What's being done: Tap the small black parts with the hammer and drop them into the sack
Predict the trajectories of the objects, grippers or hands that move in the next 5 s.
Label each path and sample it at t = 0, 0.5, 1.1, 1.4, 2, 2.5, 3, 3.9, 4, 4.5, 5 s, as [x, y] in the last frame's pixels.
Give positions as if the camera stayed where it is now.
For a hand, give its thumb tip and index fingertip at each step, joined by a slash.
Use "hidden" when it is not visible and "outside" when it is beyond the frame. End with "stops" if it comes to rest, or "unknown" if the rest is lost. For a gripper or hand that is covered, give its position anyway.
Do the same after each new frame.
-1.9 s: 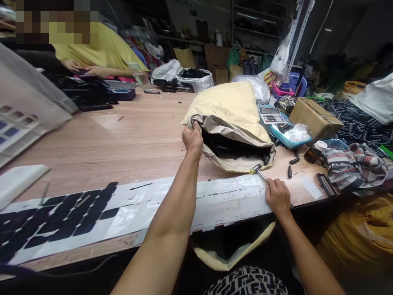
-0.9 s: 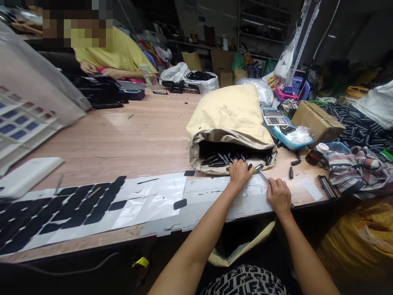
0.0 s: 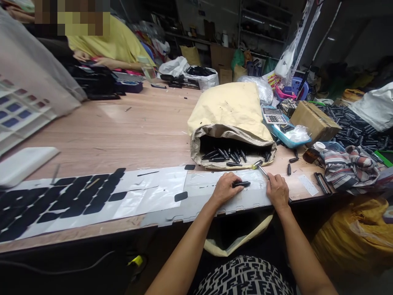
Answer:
small hammer with yellow-green tip: [265, 175] [255, 192] [257, 191] [261, 184] [259, 179] [260, 180] [259, 180] [267, 179] [260, 186] [252, 195] [258, 189]
small black oblong part: [233, 164] [233, 164] [233, 164] [233, 164] [233, 164] [233, 164] [231, 164] [242, 184] stops
left hand: [242, 186]/[242, 183] [241, 185]/[243, 182] [242, 184]/[244, 181] [241, 184]/[243, 182] [239, 179]/[239, 186] [238, 222]/[239, 218] [231, 167]/[233, 165] [240, 186]/[240, 182] [241, 186]/[241, 182] [241, 186]/[242, 185] [241, 186]/[242, 182]
right hand: [271, 181]/[268, 174] [262, 202]/[257, 192] [264, 200]/[258, 190] [267, 191]/[263, 183] [266, 187]/[264, 180] [265, 187]/[264, 180] [266, 187]/[264, 181] [271, 186]/[268, 180] [266, 194]/[262, 188] [259, 201]/[253, 194] [264, 196]/[260, 189]

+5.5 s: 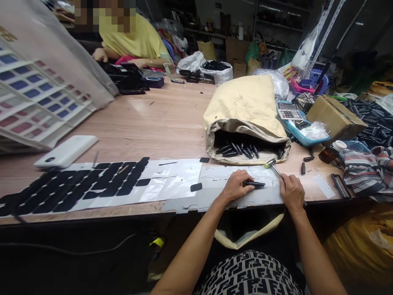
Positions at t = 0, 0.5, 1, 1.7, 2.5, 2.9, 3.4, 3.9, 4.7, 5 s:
small hammer with yellow-green tip: [278, 173] [278, 174] [277, 175] [277, 175] [275, 180] [265, 191] [268, 191] [272, 173] stops
small black oblong part: [254, 184] [249, 211] hidden hidden hidden hidden hidden hidden hidden hidden
small black oblong part: [230, 155] [230, 155] [230, 155] [232, 157] [253, 178] [252, 179] [252, 179] [253, 176] [253, 181] [248, 206]
left hand: [253, 187]/[253, 183] [246, 217]/[251, 210] [239, 169]/[238, 166] [231, 159]/[229, 157] [252, 181]/[252, 178] [251, 180]/[253, 179] [251, 180]/[253, 178] [248, 175]/[247, 183] [251, 179]/[250, 182] [252, 205]/[248, 205]
right hand: [283, 181]/[282, 174] [283, 182]/[282, 176] [283, 182]/[281, 176] [283, 183]/[281, 177] [280, 189]/[276, 179] [271, 198]/[266, 190] [275, 198]/[269, 191] [278, 180]/[276, 174] stops

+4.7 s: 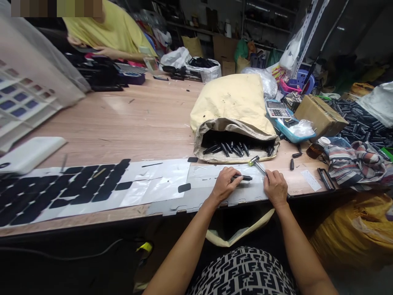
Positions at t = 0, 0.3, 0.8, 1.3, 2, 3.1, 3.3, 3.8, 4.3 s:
small black oblong part: [243, 178] [239, 203] hidden hidden hidden hidden hidden hidden hidden
small black oblong part: hidden hidden hidden [222, 148] [243, 179] [242, 178] [243, 179] [245, 190] hidden
left hand: [242, 176]/[240, 179] [243, 201]/[239, 201] [239, 187]/[238, 184] [226, 151]/[223, 154] [243, 182]/[243, 179] [242, 181]/[243, 178] [243, 179]/[241, 182] [245, 188]/[242, 193] [240, 192]/[241, 184]

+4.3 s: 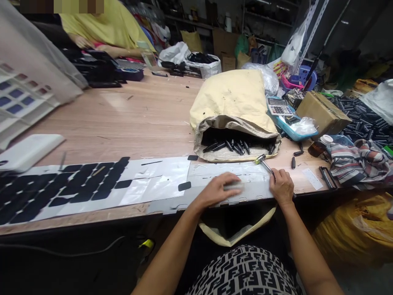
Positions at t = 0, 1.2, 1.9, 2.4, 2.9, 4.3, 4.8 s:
small hammer with yellow-green tip: [268, 168] [270, 170] [261, 184] [269, 164] [269, 164] [269, 164] [259, 179]
small black oblong part: hidden [245, 175] [243, 175] [244, 175] [249, 196] hidden hidden
small black oblong part: hidden [221, 148] [221, 148] [221, 148] [221, 148] [244, 174] [243, 175]
left hand: [241, 191]/[242, 182] [244, 178]/[245, 174] [243, 178]/[245, 174] [243, 174]/[244, 177] [246, 193]/[246, 197] [243, 177]/[243, 174] [242, 177]/[242, 174]
right hand: [273, 175]/[272, 170] [274, 176]/[271, 169] [267, 191]/[262, 184] [275, 170]/[272, 165] [273, 169]/[272, 164] [273, 170]/[272, 165] [265, 185]/[260, 178]

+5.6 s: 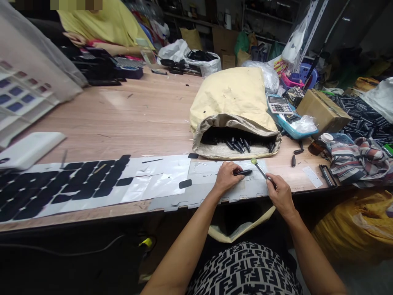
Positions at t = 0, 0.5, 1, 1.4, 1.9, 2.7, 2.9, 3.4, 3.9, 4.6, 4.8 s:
small hammer with yellow-green tip: [263, 174] [271, 165] [271, 163] stops
small black oblong part: hidden hidden hidden [232, 142] [228, 142] [244, 168] stops
left hand: [242, 176]/[241, 173] [243, 177]/[243, 174] [245, 203]/[245, 196] [230, 143]/[228, 143] [231, 146]/[228, 148] [244, 172]/[242, 167] stops
right hand: [269, 180]/[265, 174] [276, 171]/[275, 166] [275, 171]/[275, 165] stops

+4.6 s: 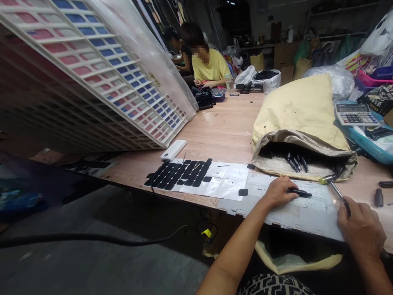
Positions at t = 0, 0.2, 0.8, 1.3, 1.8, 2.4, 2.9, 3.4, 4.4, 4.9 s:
small hammer with yellow-green tip: [338, 193] [336, 193] [325, 205] [310, 209] [323, 207] [329, 195] [331, 195] [329, 194] [332, 197] [315, 214]
small black oblong part: hidden hidden hidden hidden hidden hidden hidden [290, 163] [298, 196] [298, 196]
left hand: [298, 196]/[298, 191] [298, 197]/[297, 187] [295, 196]/[296, 192] [296, 196]/[297, 194] [295, 196]/[296, 192] [298, 198]/[295, 201] [299, 246]/[299, 236] [294, 166]/[289, 169] [299, 200]/[300, 195] [298, 199]/[299, 195]
right hand: [345, 208]/[347, 196] [345, 207]/[347, 196] [333, 217]/[326, 204] [321, 221]/[313, 208] [331, 218]/[325, 207] [338, 206]/[336, 197] [338, 206]/[336, 197] [338, 207]/[336, 197] [341, 210]/[335, 198] [326, 225]/[317, 213]

